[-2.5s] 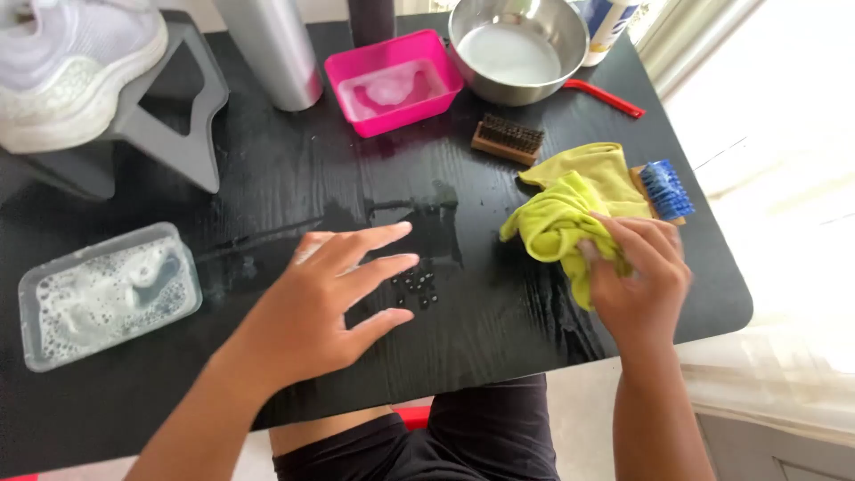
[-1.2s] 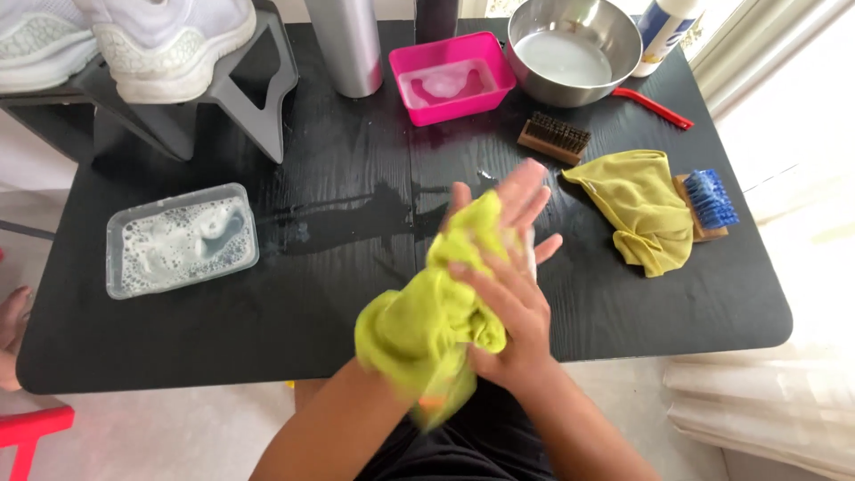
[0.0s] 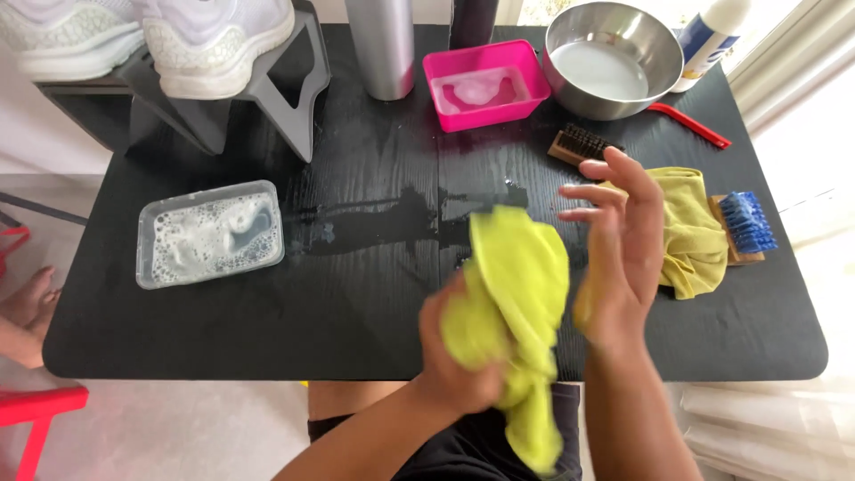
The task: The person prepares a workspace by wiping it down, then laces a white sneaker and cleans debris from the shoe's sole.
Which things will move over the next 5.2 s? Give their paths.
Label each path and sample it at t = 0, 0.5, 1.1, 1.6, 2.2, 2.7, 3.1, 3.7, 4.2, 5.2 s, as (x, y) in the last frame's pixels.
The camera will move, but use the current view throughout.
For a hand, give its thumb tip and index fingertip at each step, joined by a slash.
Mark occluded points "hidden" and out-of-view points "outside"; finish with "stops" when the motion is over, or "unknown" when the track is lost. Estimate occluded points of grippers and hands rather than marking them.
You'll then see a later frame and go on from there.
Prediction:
bright lime-green cloth: (512, 314) (505, 237) (432, 220) (431, 222) (351, 191) (359, 233) (507, 268) (442, 241) (399, 197) (378, 214)
left hand: (512, 353)/(469, 283) (497, 251)/(510, 175) (455, 253)/(455, 213) (423, 258)/(439, 225) (372, 275)/(363, 241) (346, 292)/(339, 243) (364, 263)/(373, 259) (403, 249)/(411, 218) (381, 215)/(392, 171) (384, 260)/(335, 202)
right hand: (611, 209)/(613, 160) (531, 279)/(518, 231) (490, 252)/(487, 213) (465, 286)/(469, 221) (366, 223)/(380, 170) (413, 270)/(398, 256) (622, 247)/(635, 227) (480, 275)/(479, 215) (419, 235)/(410, 180) (390, 262)/(386, 198)

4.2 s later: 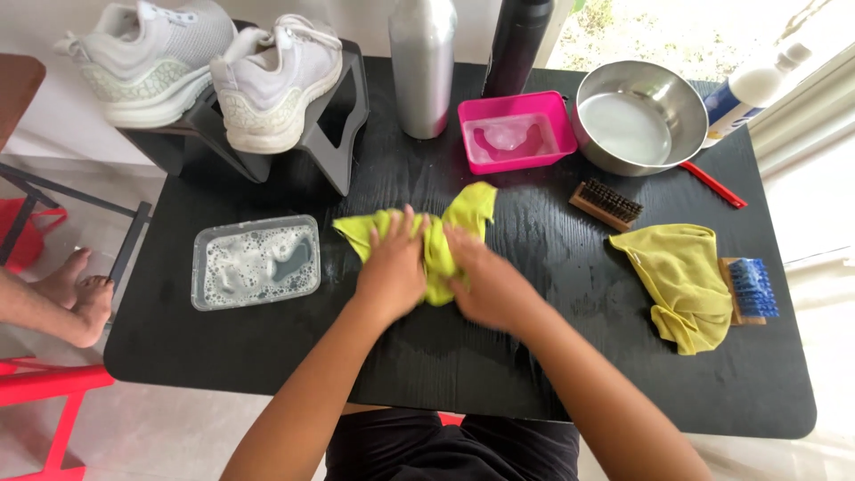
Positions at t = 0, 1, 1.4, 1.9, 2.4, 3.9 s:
bright lime-green cloth: (433, 243) (411, 253) (506, 307) (677, 311) (664, 284) (664, 284)
white lace-up sneaker: (278, 87) (278, 87) (278, 87) (278, 87) (278, 87) (497, 282)
left hand: (416, 260)/(429, 218) (412, 294)/(372, 238) (479, 343)/(479, 282) (559, 313)/(580, 275) (294, 116)/(211, 67) (504, 328)/(479, 281)
right hand: (449, 282)/(445, 230) (422, 304)/(422, 243) (521, 356)/(524, 323) (693, 312)/(735, 302) (554, 302)/(562, 261) (522, 265)/(528, 262)

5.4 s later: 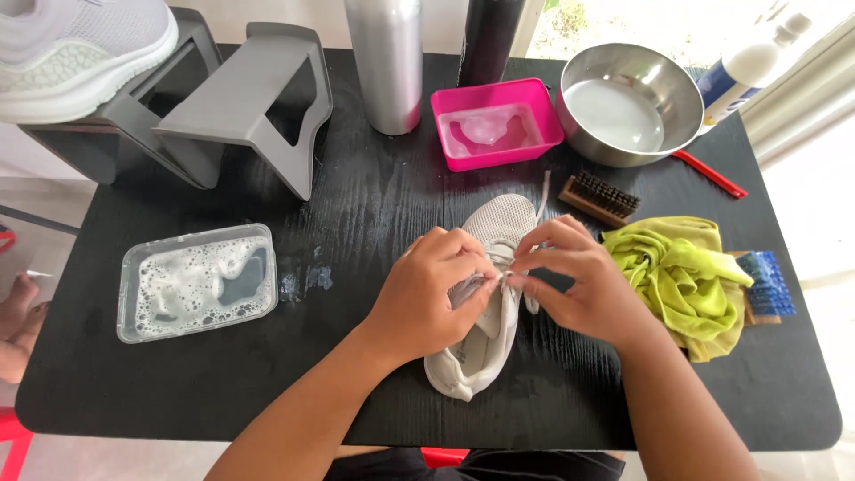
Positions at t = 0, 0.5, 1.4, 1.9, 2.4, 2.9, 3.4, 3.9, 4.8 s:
white lace-up sneaker: (488, 297) (482, 295) (485, 294) (487, 294) (487, 298) (483, 296) (483, 297) (479, 277) (491, 276)
left hand: (491, 285)/(491, 286) (487, 292)/(470, 291) (446, 232)/(427, 181) (490, 298)/(496, 259) (481, 293)/(483, 266) (481, 280)/(486, 271) (478, 269)/(472, 276) (470, 264)/(465, 246) (445, 192)/(419, 206)
right hand: (511, 283)/(510, 272) (551, 268)/(561, 279) (535, 237)/(543, 217) (499, 288)/(490, 278) (532, 281)/(535, 286) (635, 227)/(581, 226) (495, 318)/(496, 256) (517, 305)/(513, 232) (525, 304)/(525, 236)

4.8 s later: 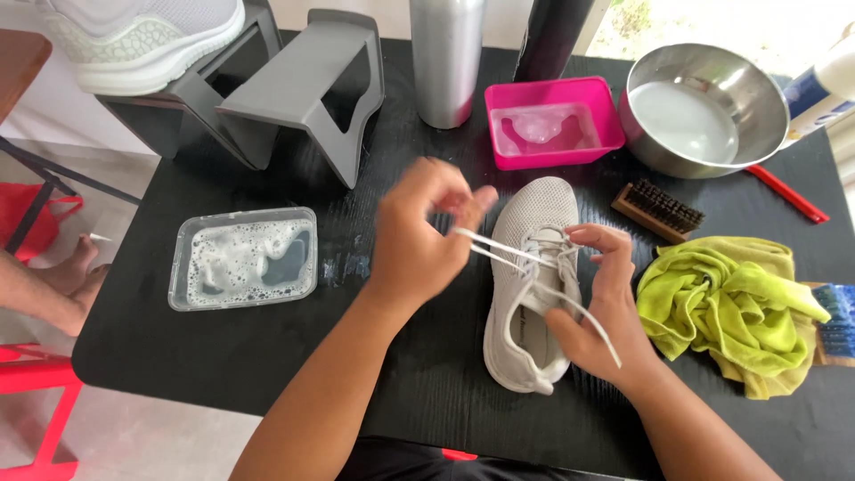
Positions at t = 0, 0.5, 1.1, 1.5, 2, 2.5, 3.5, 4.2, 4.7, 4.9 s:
white lace-up sneaker: (532, 283) (530, 281) (536, 276) (553, 278) (553, 277) (548, 278) (549, 280) (549, 277) (553, 284) (554, 284)
left hand: (496, 191)/(467, 204) (433, 159)/(415, 216) (499, 223)/(483, 223) (519, 269)/(514, 265) (541, 245)/(545, 258) (547, 259)/(548, 268) (558, 257)/(556, 269) (547, 249)/(549, 262) (551, 257)/(553, 261) (547, 250)/(550, 260)
right hand: (567, 316)/(574, 244) (559, 315)/(576, 236) (568, 310)/(576, 241) (590, 305)/(567, 244) (584, 304)/(554, 260) (557, 281)/(554, 279) (563, 275)/(566, 296) (563, 282)/(560, 265) stops

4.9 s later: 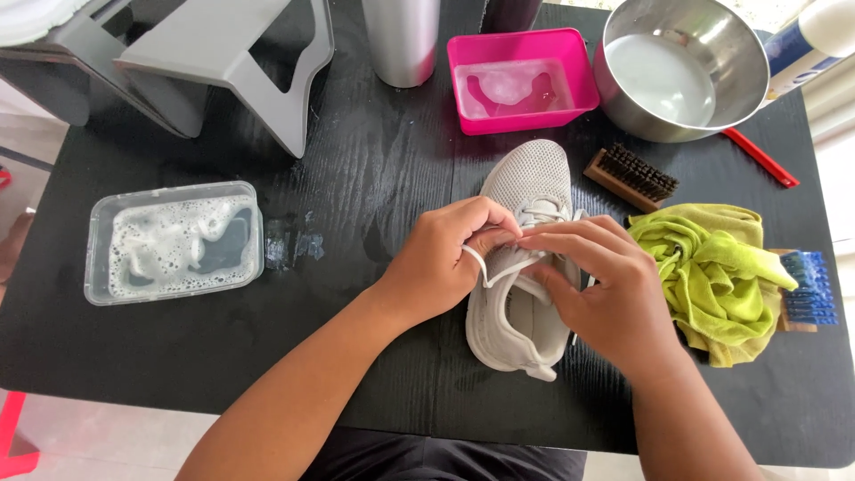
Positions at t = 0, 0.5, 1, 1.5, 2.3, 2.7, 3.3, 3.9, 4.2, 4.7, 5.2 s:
white lace-up sneaker: (521, 259) (517, 261) (515, 259) (511, 255) (520, 259) (523, 270) (538, 290) (535, 277) (525, 273) (526, 277) (515, 269)
left hand: (512, 224)/(515, 235) (514, 232)/(511, 240) (513, 241)/(509, 246) (496, 216)/(498, 222) (481, 325)/(545, 292) (542, 275)/(552, 237) (577, 250)/(602, 225) (565, 273)/(556, 237) (499, 200)/(463, 148) (536, 237)/(532, 253) (529, 244)/(525, 237)
right hand: (529, 260)/(525, 241) (533, 253)/(523, 245) (529, 253)/(523, 248) (526, 252)/(526, 278) (548, 293)/(553, 238) (547, 295)/(570, 248) (548, 271)/(539, 264) (602, 248)/(635, 232) (533, 292)/(578, 256) (527, 297)/(592, 267) (540, 278)/(576, 255)

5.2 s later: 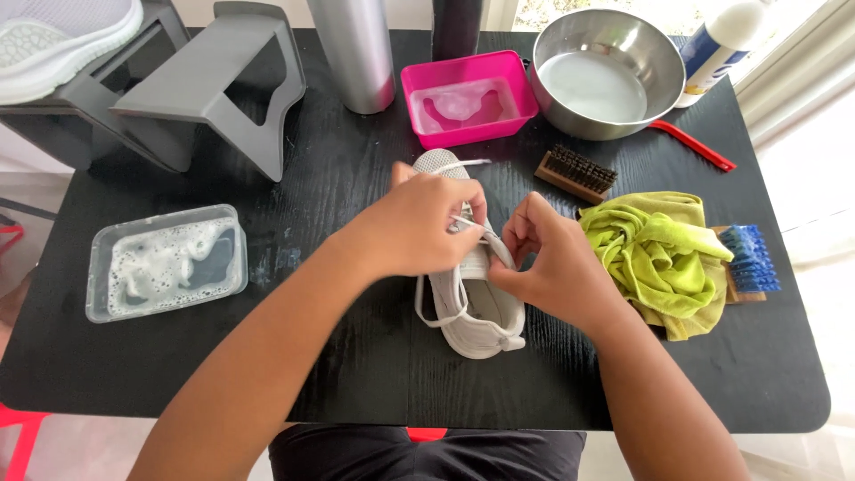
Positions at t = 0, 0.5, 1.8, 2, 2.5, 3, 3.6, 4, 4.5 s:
white lace-up sneaker: (468, 258) (473, 260) (449, 237) (444, 226) (449, 219) (453, 223) (454, 231) (454, 246) (452, 245)
left hand: (476, 234)/(473, 229) (500, 222)/(480, 216) (432, 263)/(447, 249) (500, 284)/(454, 251) (473, 295)/(457, 257) (468, 295)/(457, 252) (443, 242)/(453, 233) (441, 236)/(456, 223) (448, 222)/(449, 222)
right hand: (491, 265)/(520, 241) (500, 267)/(516, 242) (543, 203)/(556, 193) (477, 248)/(477, 229) (529, 219)/(519, 194) (623, 168)/(630, 186) (498, 229)/(489, 212) (481, 272)/(463, 226) (465, 252)/(461, 243)

